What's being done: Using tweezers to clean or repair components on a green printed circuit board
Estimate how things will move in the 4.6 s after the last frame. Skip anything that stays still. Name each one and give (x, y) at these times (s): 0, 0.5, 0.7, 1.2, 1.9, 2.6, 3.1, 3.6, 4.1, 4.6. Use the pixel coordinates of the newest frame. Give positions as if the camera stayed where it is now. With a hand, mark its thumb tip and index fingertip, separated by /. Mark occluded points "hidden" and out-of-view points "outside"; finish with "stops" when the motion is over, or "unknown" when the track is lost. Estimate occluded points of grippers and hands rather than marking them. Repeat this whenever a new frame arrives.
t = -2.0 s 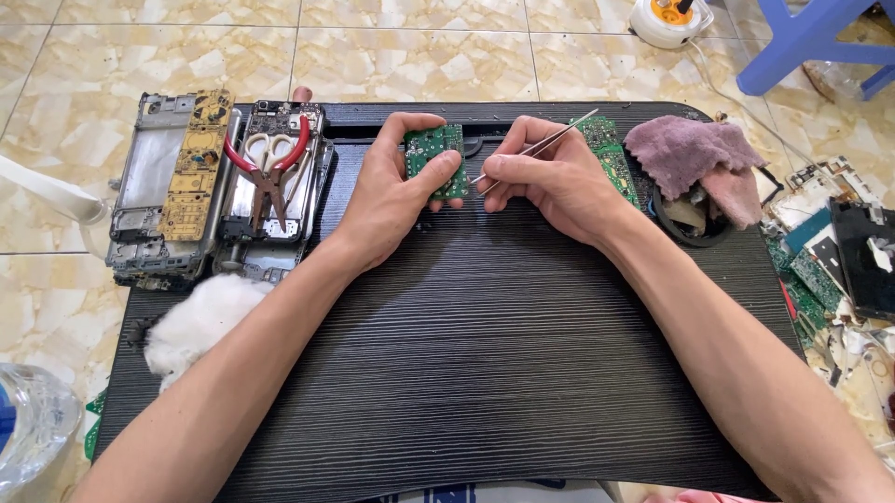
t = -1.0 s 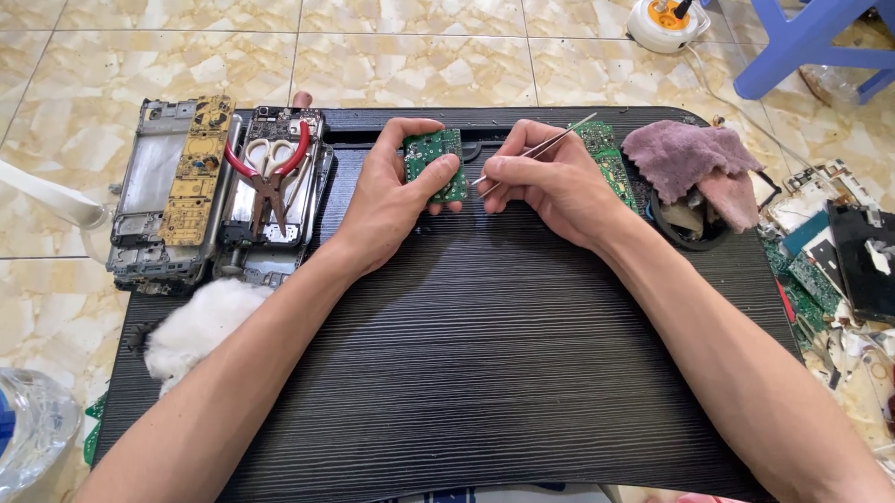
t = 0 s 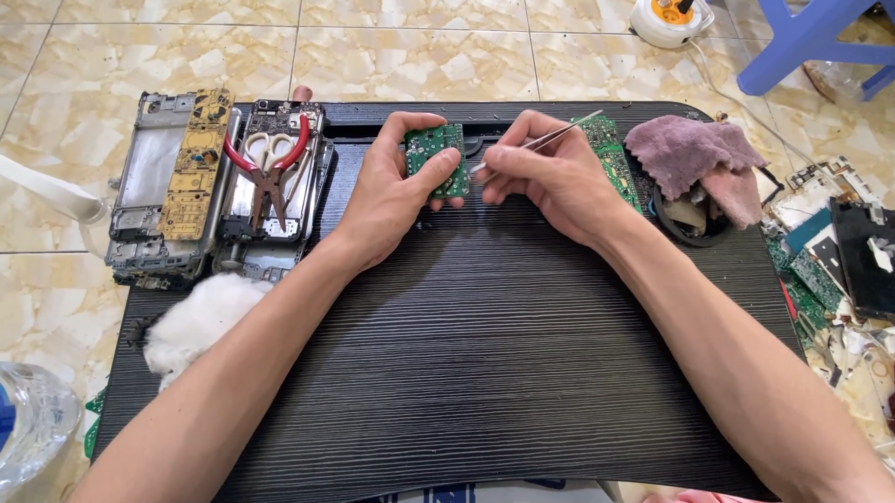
left hand: (449, 151)/(441, 120) (466, 173)/(437, 113) (453, 151)/(435, 117) (458, 179)/(430, 109) (457, 184)/(437, 104) (453, 178)/(429, 105) (439, 157)/(412, 114) (445, 153)/(425, 110) (439, 148)/(436, 125) (438, 152)/(438, 133)
right hand: (486, 159)/(493, 160) (501, 136)/(507, 143) (500, 136)/(506, 143) (499, 156)/(502, 136) (490, 155)/(493, 139) (479, 159)/(490, 150) (481, 157)/(491, 148) (496, 147)/(501, 133) (483, 158)/(489, 142) (481, 155)/(487, 140)

